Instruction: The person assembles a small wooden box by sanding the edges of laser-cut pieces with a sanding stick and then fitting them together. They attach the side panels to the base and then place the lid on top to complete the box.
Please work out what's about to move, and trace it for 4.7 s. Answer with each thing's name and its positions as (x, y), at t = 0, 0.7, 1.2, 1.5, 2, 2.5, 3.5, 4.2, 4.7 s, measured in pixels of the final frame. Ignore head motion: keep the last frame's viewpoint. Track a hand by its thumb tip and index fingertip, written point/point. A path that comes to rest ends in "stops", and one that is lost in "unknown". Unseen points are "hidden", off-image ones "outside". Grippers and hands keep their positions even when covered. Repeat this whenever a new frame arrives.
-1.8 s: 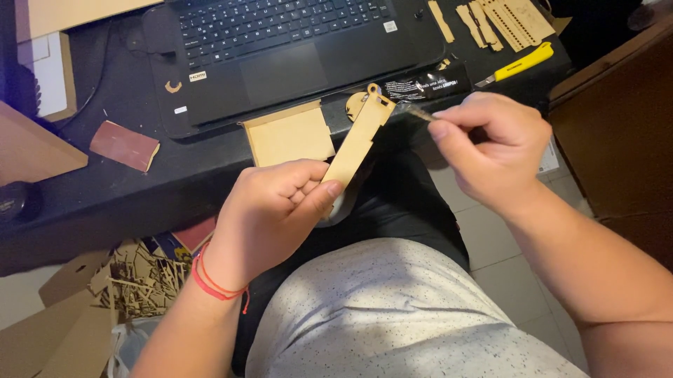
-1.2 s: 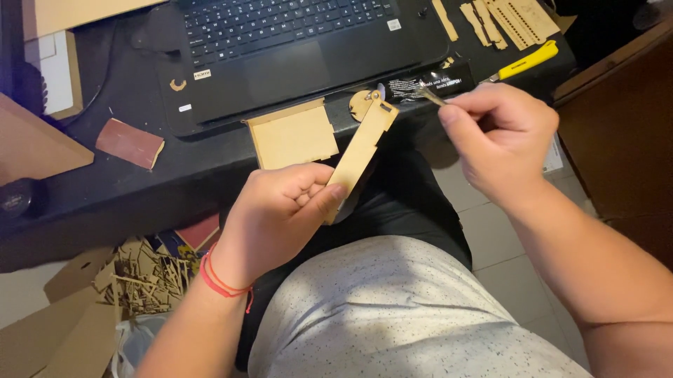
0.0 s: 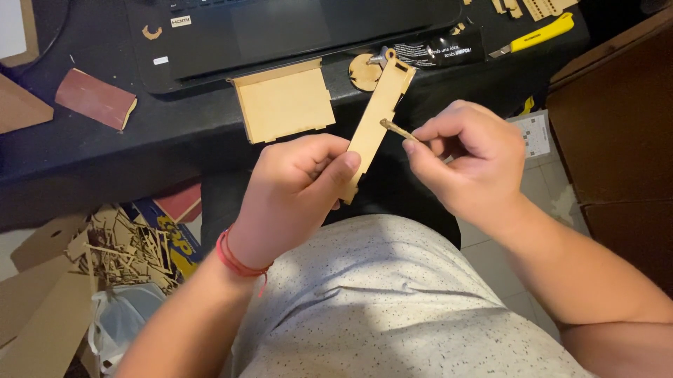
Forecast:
long notched wooden panel with ring tab: (374, 124) (380, 118) (384, 114) (382, 110) (392, 120) (394, 119) (402, 127) stops
thin wooden stick: (407, 135) (404, 151) (407, 147) (403, 162) (425, 128) (423, 139) (422, 158) (421, 141) (428, 149)
left hand: (352, 155)/(348, 196) (353, 142)/(349, 192) (359, 141)/(363, 180) (359, 138)/(359, 181) (369, 149)/(364, 193) (370, 150)/(366, 193) (378, 154)/(364, 198) (376, 153)/(400, 171) (385, 157)/(371, 196)
right hand: (408, 136)/(418, 146) (403, 154)/(415, 159) (409, 148)/(420, 159) (409, 161)/(420, 175) (428, 129)/(439, 139) (430, 138)/(436, 151) (436, 149)/(444, 163) (430, 135)/(427, 148) (442, 142)/(446, 159)

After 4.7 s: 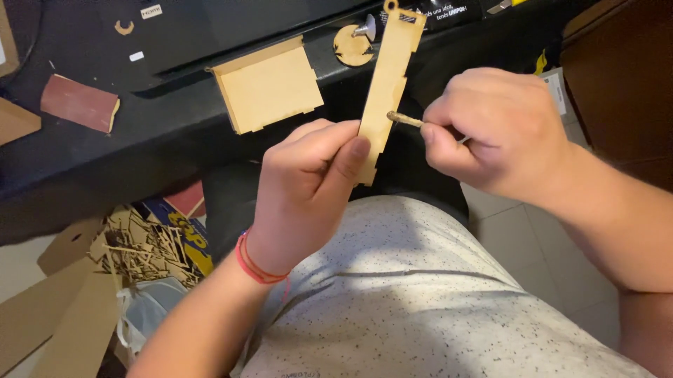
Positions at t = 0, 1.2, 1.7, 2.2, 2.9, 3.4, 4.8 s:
long notched wooden panel with ring tab: (383, 97) (391, 101) (398, 100) (395, 91) (393, 97) (398, 90) (355, 80)
thin wooden stick: (419, 123) (426, 90) (436, 91) (421, 147) (415, 172) (412, 181) (416, 191)
left hand: (364, 136)/(355, 179) (370, 137)/(356, 188) (374, 136)/(352, 189) (370, 127)/(356, 175) (378, 123)/(337, 156) (381, 123)/(340, 160) (340, 109)/(363, 140)
right hand: (433, 114)/(439, 132) (434, 81)/(446, 93) (449, 80)/(458, 95) (430, 140)/(443, 153) (421, 173)/(446, 187) (411, 182)/(440, 194) (416, 186)/(444, 201)

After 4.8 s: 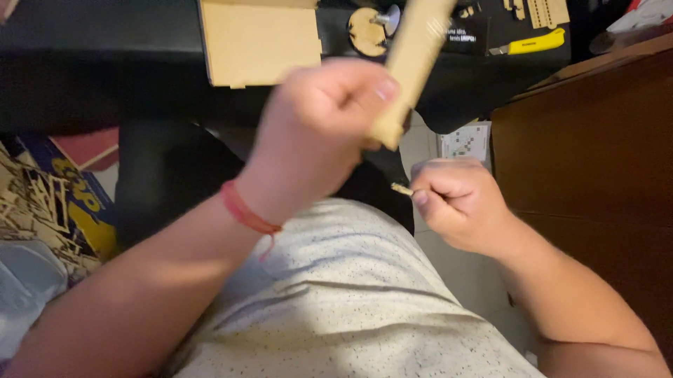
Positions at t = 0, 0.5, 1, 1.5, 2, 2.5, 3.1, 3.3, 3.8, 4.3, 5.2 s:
long notched wooden panel with ring tab: (412, 61) (342, 38) (368, 47) (367, 41) (391, 66) (444, 55) (445, 62) (445, 62) (459, 73) (463, 83) (489, 114)
thin wooden stick: (409, 192) (396, 71) (395, 59) (442, 58) outside (462, 163) (460, 180) (451, 199) (455, 189) (465, 198) (472, 203)
left hand: (389, 85)/(392, 126) (350, 76)/(351, 98) (371, 75)/(373, 93) (370, 87)/(356, 116) (378, 119)/(376, 149) (416, 125)/(391, 174) (417, 132)/(406, 166) (415, 132)/(411, 160) (425, 142)/(400, 181) (429, 146)/(404, 180) (450, 158)/(437, 204)
right hand: (414, 187)/(432, 207) (403, 75)/(409, 99) (397, 68)/(409, 94) (450, 67)/(441, 78) outside (470, 172)/(481, 162) (476, 192)/(482, 176) (461, 206)/(473, 192) (463, 196)/(464, 189) (472, 203)/(481, 195) (471, 203)/(480, 196)

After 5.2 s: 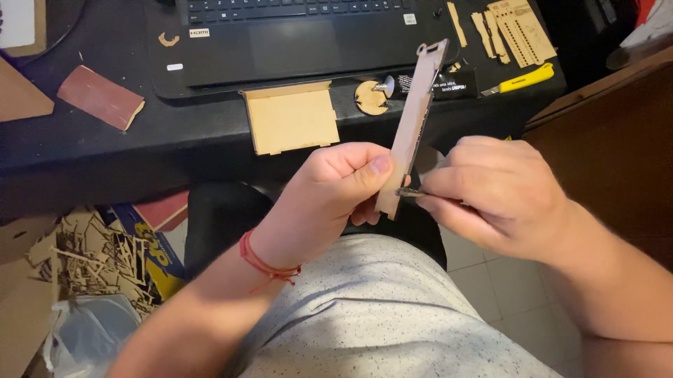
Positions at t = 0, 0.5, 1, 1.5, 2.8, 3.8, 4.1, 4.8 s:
long notched wooden panel with ring tab: (411, 126) (411, 133) (414, 155) (419, 161) (425, 152) (421, 141) stops
thin wooden stick: (422, 194) (463, 152) (453, 117) (457, 139) (457, 145) (442, 163) (425, 185) (428, 186)
left hand: (390, 161)/(390, 197) (392, 164)/(394, 199) (396, 181)/(382, 235) (397, 183)/(378, 230) (403, 172)/(398, 215) (392, 176)/(388, 198) (388, 173)/(386, 205) (389, 172)/(376, 205)
right hand: (421, 194)/(427, 189) (466, 157)/(474, 161) (455, 119)/(465, 126) (459, 140)/(470, 146) (463, 144)/(468, 157) (441, 166)/(457, 175) (429, 187)/(442, 197) (423, 180)/(457, 194)

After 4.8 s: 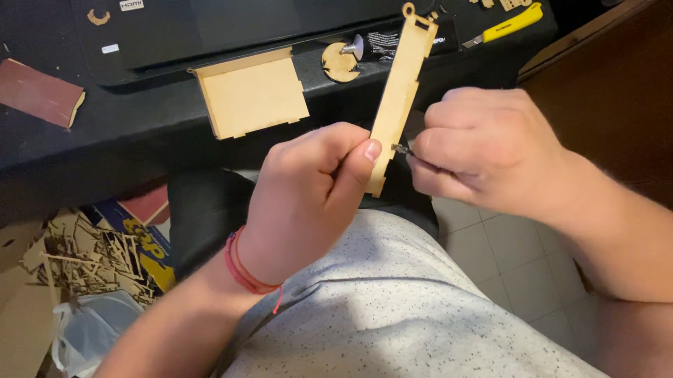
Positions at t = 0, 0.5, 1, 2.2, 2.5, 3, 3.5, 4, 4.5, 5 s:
long notched wooden panel with ring tab: (397, 105) (397, 100) (402, 102) (406, 97) (406, 94) (405, 97) (392, 93) (396, 96) (398, 98) (408, 103)
thin wooden stick: (413, 154) (428, 136) (419, 151) (410, 157) (408, 160) (423, 129) (416, 186) (405, 177) (414, 152) (425, 133)
left hand: (365, 144)/(355, 182) (364, 142)/(355, 184) (370, 144)/(374, 162) (379, 142)/(376, 160) (377, 138)/(376, 160) (379, 137)/(379, 159) (369, 124)/(363, 159) (372, 132)/(370, 163) (369, 139)/(371, 163) (374, 146)/(376, 177)
right hand: (407, 148)/(446, 160) (435, 134)/(447, 145) (424, 154)/(467, 166) (405, 166)/(463, 165) (409, 170)/(456, 177) (428, 141)/(456, 157) (417, 197)/(463, 192) (409, 184)/(453, 185) (414, 165)/(457, 169) (431, 145)/(464, 156)

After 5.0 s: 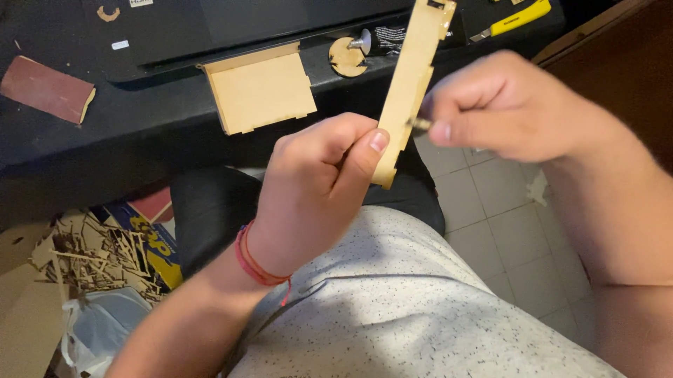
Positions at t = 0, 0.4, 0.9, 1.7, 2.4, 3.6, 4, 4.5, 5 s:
long notched wooden panel with ring tab: (408, 92) (411, 98) (407, 117) (407, 120) (410, 122) (411, 115) (407, 112) (407, 116) (411, 104)
thin wooden stick: (426, 124) (435, 115) (458, 94) (482, 46) (464, 84) (431, 134) (437, 107) (434, 108) (411, 138)
left hand: (375, 135)/(377, 167) (378, 140)/(376, 166) (373, 157)/(376, 178) (370, 162)/(370, 182) (375, 162)/(373, 181) (376, 154)/(362, 192) (373, 154)/(370, 180) (374, 153)/(364, 191) (380, 147)/(372, 178)
right hand: (432, 136)/(465, 147) (436, 129)/(462, 141) (462, 107)/(501, 122) (486, 57)/(542, 75) (465, 98)/(518, 109) (429, 145)/(485, 150) (440, 117)/(487, 129) (442, 113)/(481, 138) (416, 136)/(453, 165)

